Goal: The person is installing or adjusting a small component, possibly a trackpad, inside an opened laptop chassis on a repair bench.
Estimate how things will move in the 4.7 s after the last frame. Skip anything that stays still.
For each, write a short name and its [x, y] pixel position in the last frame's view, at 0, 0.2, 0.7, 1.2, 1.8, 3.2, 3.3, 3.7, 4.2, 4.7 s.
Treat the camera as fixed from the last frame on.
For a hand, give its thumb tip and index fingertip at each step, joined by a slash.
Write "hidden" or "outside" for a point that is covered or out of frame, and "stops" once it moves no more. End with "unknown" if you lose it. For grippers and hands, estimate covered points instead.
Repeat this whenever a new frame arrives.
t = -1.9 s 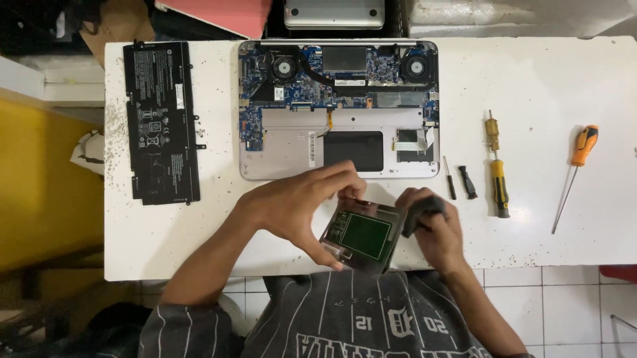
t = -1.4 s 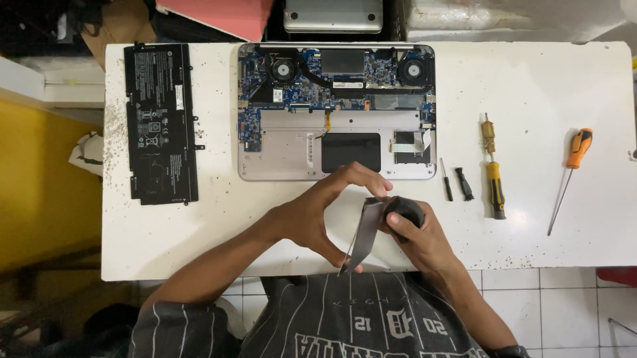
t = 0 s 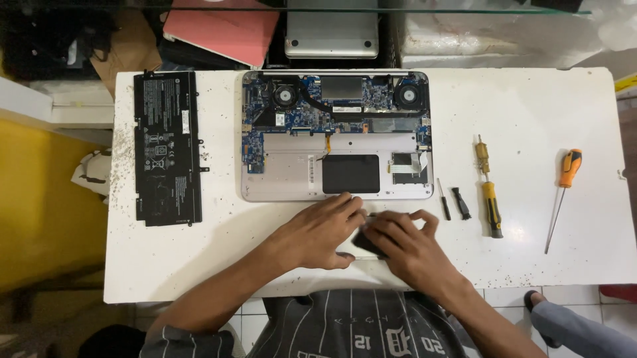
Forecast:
black folded cloth: [372, 239] [371, 249] [373, 248] [375, 255] [370, 258] [351, 240] [355, 240] [347, 233] [366, 247] [364, 250]
left hand: [350, 260]/[354, 226] [344, 256]/[353, 227] [347, 257]/[346, 232] [347, 263]/[347, 230] [345, 262]/[349, 228] [333, 255]/[338, 224] [333, 260]/[338, 224] [334, 258]/[334, 226] [337, 252]/[339, 231] [338, 262]/[338, 232]
right hand: [389, 241]/[366, 229] [380, 248]/[357, 245] [373, 257]/[360, 249] [377, 264]/[359, 254] [387, 280]/[357, 256] [334, 248]/[335, 244] [340, 246]/[342, 243] [334, 246]/[334, 245] [360, 264]/[352, 250] [369, 273]/[357, 265]

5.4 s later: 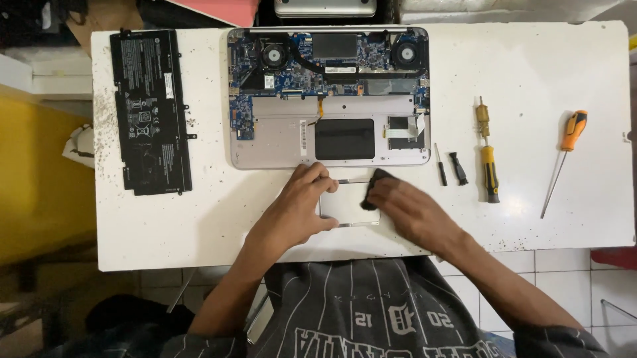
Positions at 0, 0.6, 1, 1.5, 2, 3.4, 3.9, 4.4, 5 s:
black folded cloth: [378, 189] [368, 195] [354, 206] [360, 190] [347, 191] [361, 189] [351, 189] [428, 162] [379, 196]
left hand: [331, 224]/[331, 196] [331, 222]/[330, 194] [332, 224]/[328, 196] [325, 224]/[333, 169] [324, 228]/[327, 167] [354, 237]/[360, 234] [349, 241]/[360, 233] [350, 228]/[372, 197] [322, 239]/[329, 179]
right hand: [382, 206]/[369, 201] [371, 211]/[361, 211] [347, 233]/[341, 229] [354, 210]/[343, 206] [345, 208]/[333, 204] [366, 196]/[350, 186] [353, 193]/[340, 188] [419, 162]/[412, 148] [374, 195]/[364, 187]

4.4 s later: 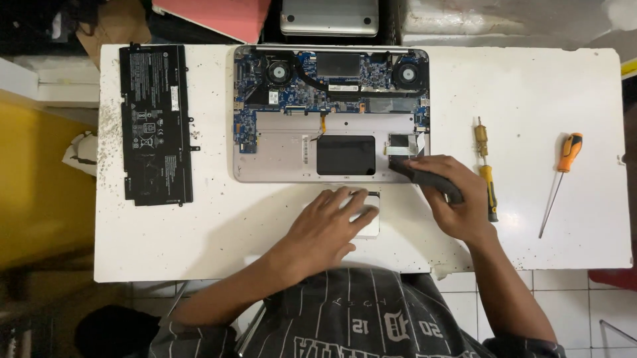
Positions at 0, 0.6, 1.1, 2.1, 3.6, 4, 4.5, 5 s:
silver trackpad with green circuit board: [354, 214] [338, 223] [348, 232] [347, 224] [350, 224] stops
black folded cloth: [428, 179] [379, 212] [379, 220] [369, 239] [362, 250] [371, 228] [368, 253] [371, 239]
left hand: [349, 242]/[371, 212] [321, 253]/[329, 193] [348, 262]/[361, 200] [342, 254]/[348, 194] [320, 229]/[338, 214] stops
right hand: [418, 179]/[412, 164] [374, 210]/[364, 203] [377, 226]/[366, 217] [362, 247]/[355, 244] [356, 265]/[366, 264] [360, 244]/[364, 242] [364, 267]/[360, 264] [362, 257]/[364, 257]

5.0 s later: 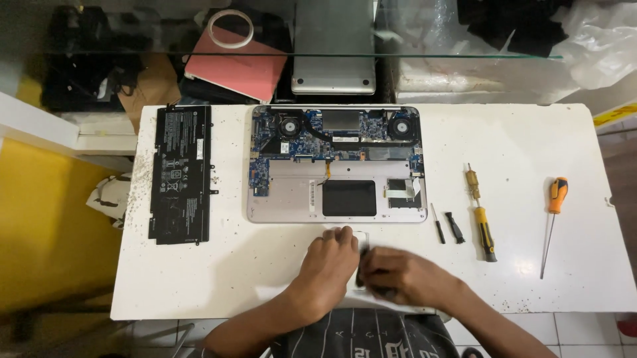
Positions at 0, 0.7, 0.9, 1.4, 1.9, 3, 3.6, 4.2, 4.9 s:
black folded cloth: [371, 274] [363, 280] [372, 264] [360, 288] [363, 270] [351, 271] [350, 271] [353, 261] [354, 261]
left hand: [327, 264]/[343, 252] [341, 263]/[344, 247] [335, 264]/[346, 245] [339, 295]/[349, 244] [335, 288]/[346, 245] [341, 297]/[343, 243] [323, 284]/[333, 245] [327, 280]/[333, 241] [340, 313]/[350, 233]
right hand: [363, 292]/[366, 292] [354, 299]/[350, 292] [355, 273]/[354, 265] [352, 305]/[351, 300] [354, 285]/[352, 284] [340, 279]/[331, 269] [343, 283]/[330, 268] [343, 265]/[334, 258] [351, 265]/[337, 257]

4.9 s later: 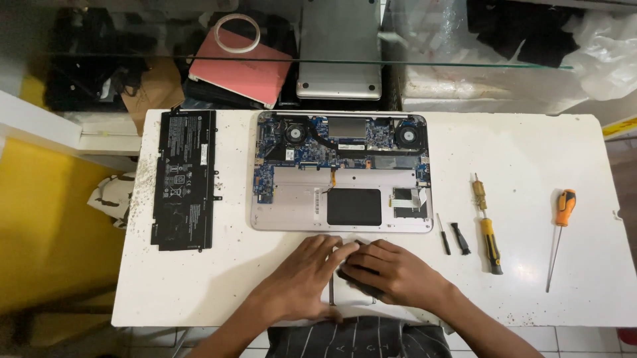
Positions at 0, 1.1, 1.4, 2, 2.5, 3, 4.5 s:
black folded cloth: [360, 274] [359, 284] [359, 283] [357, 270] [355, 261] [361, 254] [373, 267]
left hand: [345, 327]/[357, 245] [341, 305]/[349, 254] [343, 312]/[346, 256] [338, 305]/[353, 254] [339, 305]/[351, 250] [338, 306]/[352, 248] [344, 308]/[357, 256]
right hand: [357, 279]/[343, 270] [355, 297]/[342, 289] [354, 301]/[345, 293] [345, 280]/[345, 275] [343, 267]/[343, 266] [352, 260]/[349, 256] [373, 283]/[363, 273]

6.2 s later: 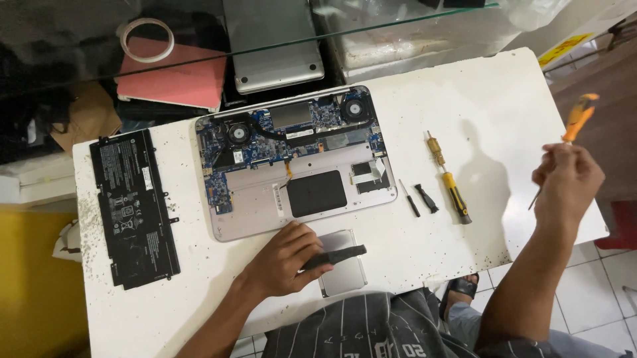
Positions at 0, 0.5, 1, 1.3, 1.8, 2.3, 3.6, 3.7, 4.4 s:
orange-handled screwdriver: [566, 142] hidden hidden hidden hidden hidden [499, 132] [503, 143] [494, 153]

